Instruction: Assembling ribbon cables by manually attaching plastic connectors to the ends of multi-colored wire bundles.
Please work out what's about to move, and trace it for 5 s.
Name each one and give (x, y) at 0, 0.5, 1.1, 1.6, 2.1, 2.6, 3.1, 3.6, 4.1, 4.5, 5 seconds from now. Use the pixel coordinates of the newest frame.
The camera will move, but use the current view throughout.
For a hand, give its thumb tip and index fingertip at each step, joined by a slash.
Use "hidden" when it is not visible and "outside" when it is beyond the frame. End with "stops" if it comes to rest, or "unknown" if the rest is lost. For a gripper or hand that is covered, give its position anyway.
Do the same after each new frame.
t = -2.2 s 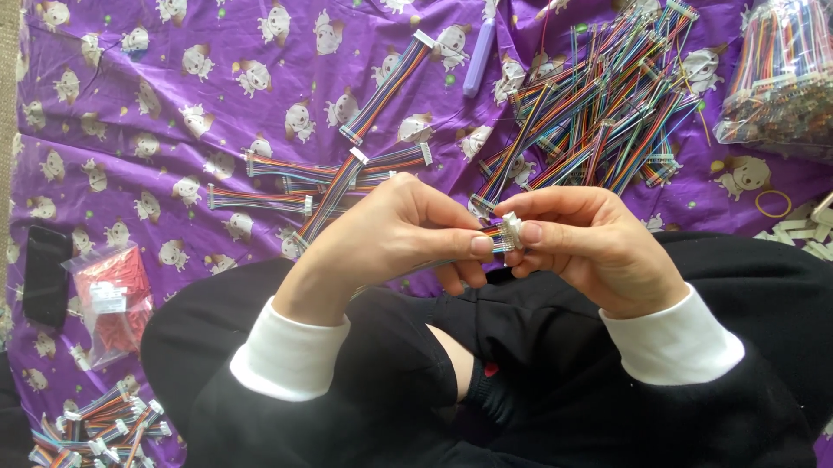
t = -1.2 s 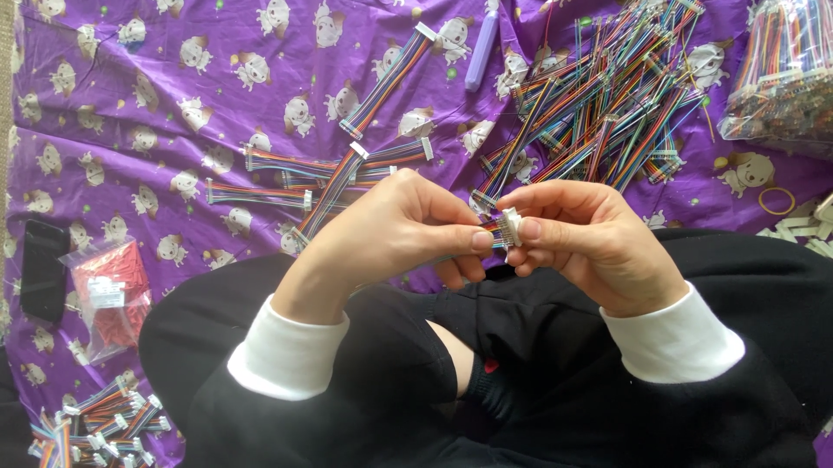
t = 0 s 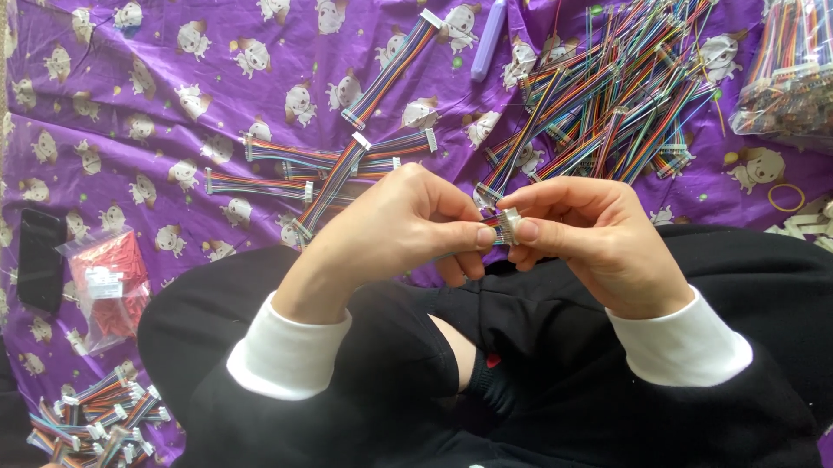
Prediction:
multicolored ribbon cable: (450, 247) (452, 240) (453, 236) (461, 218) (461, 217) (469, 206) (344, 193) hidden hidden hidden (272, 208)
white plastic connector: (510, 226) (507, 222) (505, 218) (514, 200) (507, 211) (511, 199) hidden hidden hidden hidden (334, 228)
left hand: (490, 240)/(490, 252) (485, 239)/(489, 246) (489, 235)/(493, 244) (500, 232)/(497, 241) (493, 225)/(488, 243) (492, 213)/(480, 214) (391, 186)/(389, 153) (433, 160)/(450, 116) (474, 186)/(481, 133) (451, 178)/(466, 134) (564, 176)/(540, 186)
right hand: (523, 230)/(507, 205) (518, 226)/(504, 201) (518, 221)/(502, 197) (533, 206)/(522, 182) (513, 219)/(500, 198) (524, 207)/(514, 185) (534, 213)/(517, 181) (689, 228)/(670, 164) outside outside outside

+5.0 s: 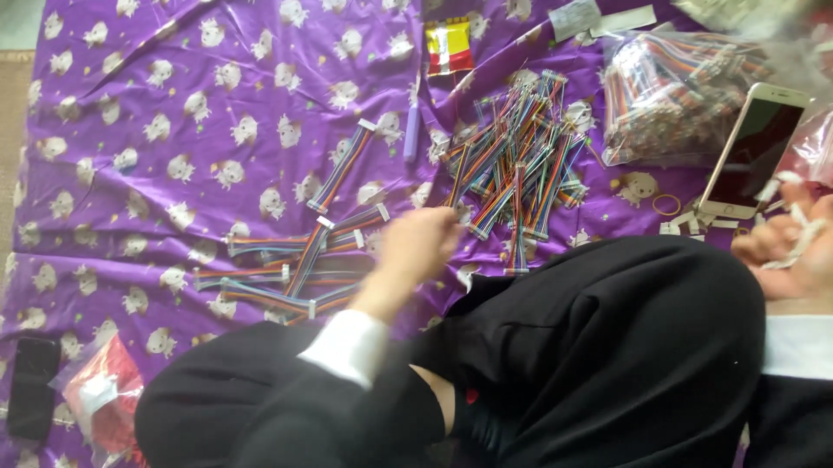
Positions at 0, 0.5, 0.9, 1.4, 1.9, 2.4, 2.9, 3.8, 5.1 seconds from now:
multicolored ribbon cable: hidden (446, 191) (349, 174) (336, 187) (334, 260) (378, 318) (370, 319) (376, 314) (370, 302)
handful of white plastic connectors: (797, 234) (627, 257) (435, 283) (428, 293) (434, 287) (442, 280) (433, 276) (443, 277) (437, 276)
left hand: (474, 229)/(458, 241) (432, 241)/(438, 245) (373, 242)/(391, 225) (368, 241)/(375, 252) (290, 207)/(316, 189) (390, 267)/(409, 265) (393, 268)/(409, 273) (395, 268)/(410, 267) (399, 257)/(412, 262)
right hand: (832, 187)/(803, 204) (504, 231)/(484, 237) (396, 256)/(393, 254) (397, 268)/(403, 280) (390, 328)/(387, 339) (408, 245)/(392, 245) (405, 239)/(385, 250) (415, 242)/(402, 249) (418, 229)/(406, 234)

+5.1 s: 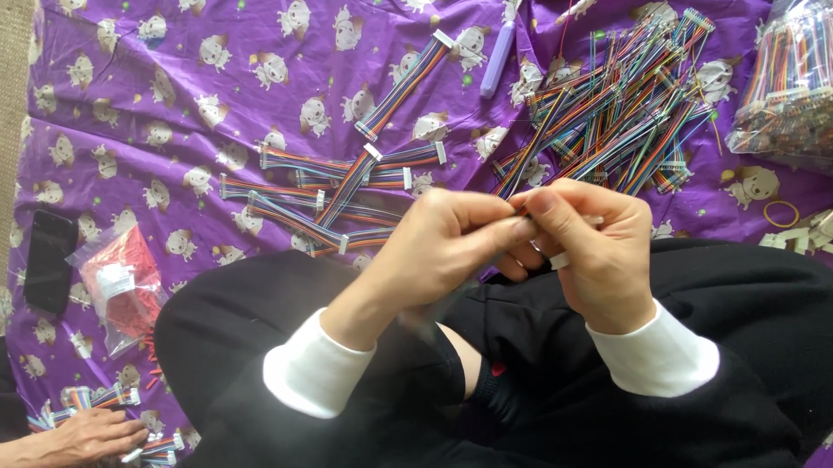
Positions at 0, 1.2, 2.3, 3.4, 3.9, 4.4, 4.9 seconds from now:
multicolored ribbon cable: (466, 266) (462, 237) (445, 258) (442, 260) (443, 260) (444, 257) (440, 251)
handful of white plastic connectors: (560, 257) (559, 255) (556, 266) (561, 257) (557, 249) (551, 238) (544, 244)
left hand: (521, 223)/(530, 232) (499, 219)/(512, 219) (496, 237)/(509, 239) (481, 252)/(478, 272) (480, 256)/(478, 272) (477, 255)/(476, 269) (474, 252)/(473, 266)
right hand: (548, 194)/(527, 196) (557, 193)/(509, 176) (528, 227)/(499, 196) (521, 240)/(503, 227) (523, 240)/(504, 224) (516, 244)/(501, 229) (500, 249)/(492, 233)

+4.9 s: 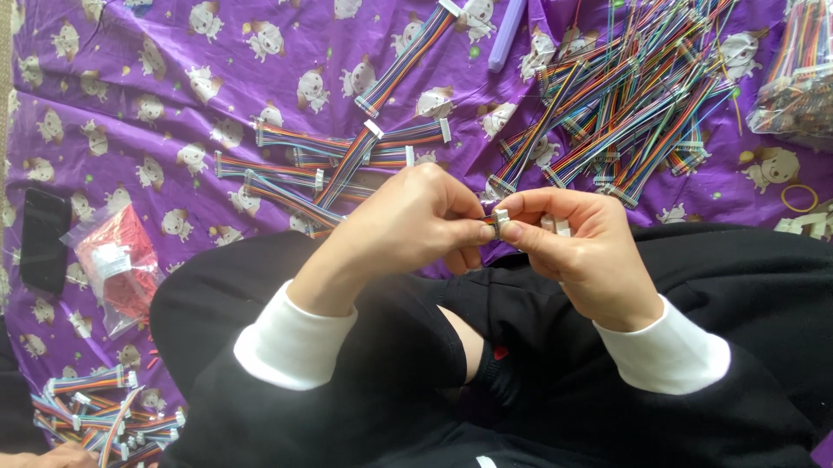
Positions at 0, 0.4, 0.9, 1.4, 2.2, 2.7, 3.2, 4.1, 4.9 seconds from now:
multicolored ribbon cable: (446, 234) (454, 223) (449, 242) (461, 209) (312, 184) stops
multicolored ribbon cable: hidden hidden hidden hidden hidden (594, 133) (562, 141) (522, 129) (487, 244)
handful of white plastic connectors: (557, 226) (562, 219) (555, 230) (560, 218) (659, 184) (681, 181) (584, 241) (577, 225) (605, 245)
white plastic connector: (501, 222) (513, 213) (503, 228) (512, 203) (369, 186) stops
left hand: (483, 235)/(481, 249) (491, 225)/(477, 244) (487, 241)/(482, 254) (483, 219)/(480, 215) (503, 180)/(483, 175) (548, 167)/(542, 178) (507, 164)/(498, 187) (538, 180)/(547, 166) (547, 201)/(555, 214)
right hand: (510, 231)/(501, 214) (516, 221)/(506, 204) (504, 238)/(496, 218) (518, 213)/(513, 197) (701, 98)/(629, 91) (683, 89)/(638, 107) (554, 207)/(528, 220) (528, 230)/(544, 253) (580, 179)/(538, 171)

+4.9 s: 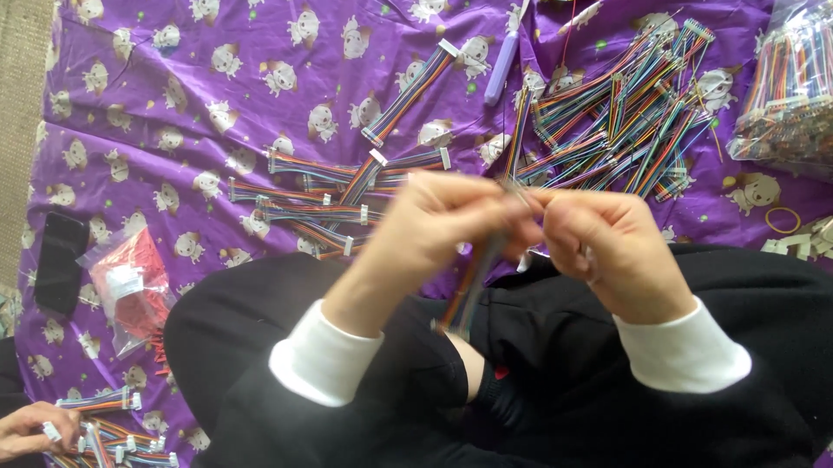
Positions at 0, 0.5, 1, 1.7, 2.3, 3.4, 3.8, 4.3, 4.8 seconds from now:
multicolored ribbon cable: (479, 264) (486, 276) (483, 279) (475, 279) (478, 264) (467, 253) (467, 262) (458, 264) (456, 259)
handful of white plastic connectors: (590, 263) (578, 264) (578, 265) (577, 268) (576, 265) (558, 264) (570, 275) (577, 269) (573, 267)
white plastic connector: hidden hidden hidden hidden hidden (512, 212) (511, 233) (520, 242) (516, 240)
left hand: (531, 223)/(540, 235) (530, 236)/(541, 241) (533, 245)/(544, 249) (527, 239)/(532, 248) (533, 238)/(545, 247) (507, 232)/(521, 236) (502, 259)/(510, 264) (496, 253)/(499, 266) (493, 251)/(493, 265)
right hand: (562, 202)/(525, 195) (543, 208)/(525, 213) (546, 214)/(528, 216) (540, 209)/(516, 213) (545, 207)/(526, 206) (534, 226)/(508, 196) (534, 241)/(507, 222) (539, 239)/(514, 221) (531, 239)/(509, 221)

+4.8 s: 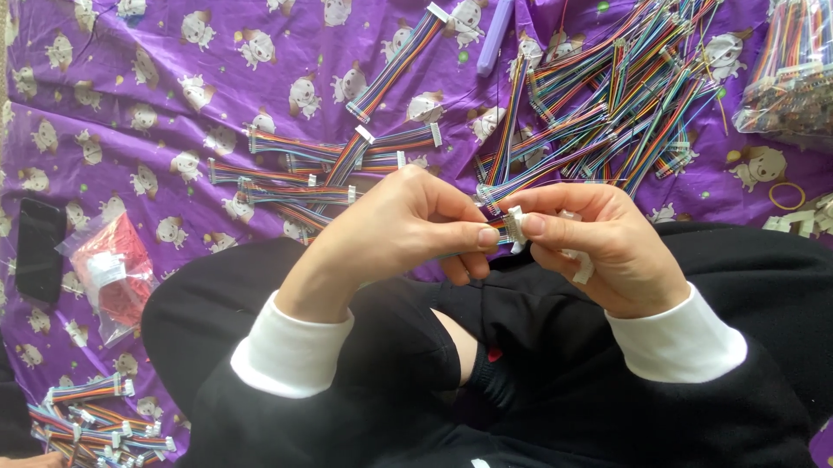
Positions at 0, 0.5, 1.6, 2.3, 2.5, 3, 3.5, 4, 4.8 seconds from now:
multicolored ribbon cable: (452, 248) (451, 248) (444, 245) (445, 256) (441, 263) (452, 243) (466, 214) (463, 221) (461, 220)
handful of white plastic connectors: (578, 257) (574, 250) (560, 237) (571, 252) (573, 253) (561, 235) (566, 238) (564, 252) (564, 250)
white plastic connector: (517, 227) (513, 226) (507, 226) (514, 230) (517, 231) (512, 228) (522, 206) (515, 217) (516, 216)
left hand: (491, 241)/(491, 255) (492, 243)/(489, 257) (488, 237)/(489, 242) (491, 220)/(449, 254) (484, 228)/(457, 252) (490, 232)/(486, 237) (489, 223)/(483, 218) (487, 220)/(483, 220) (486, 228)/(475, 222)
right hand: (533, 227)/(509, 206) (529, 228)/(506, 205) (521, 233)/(510, 214) (527, 232)/(516, 213) (529, 231)/(515, 212) (517, 234)/(512, 216) (527, 214)/(522, 194) (526, 224)/(512, 202) (527, 218)/(516, 198)

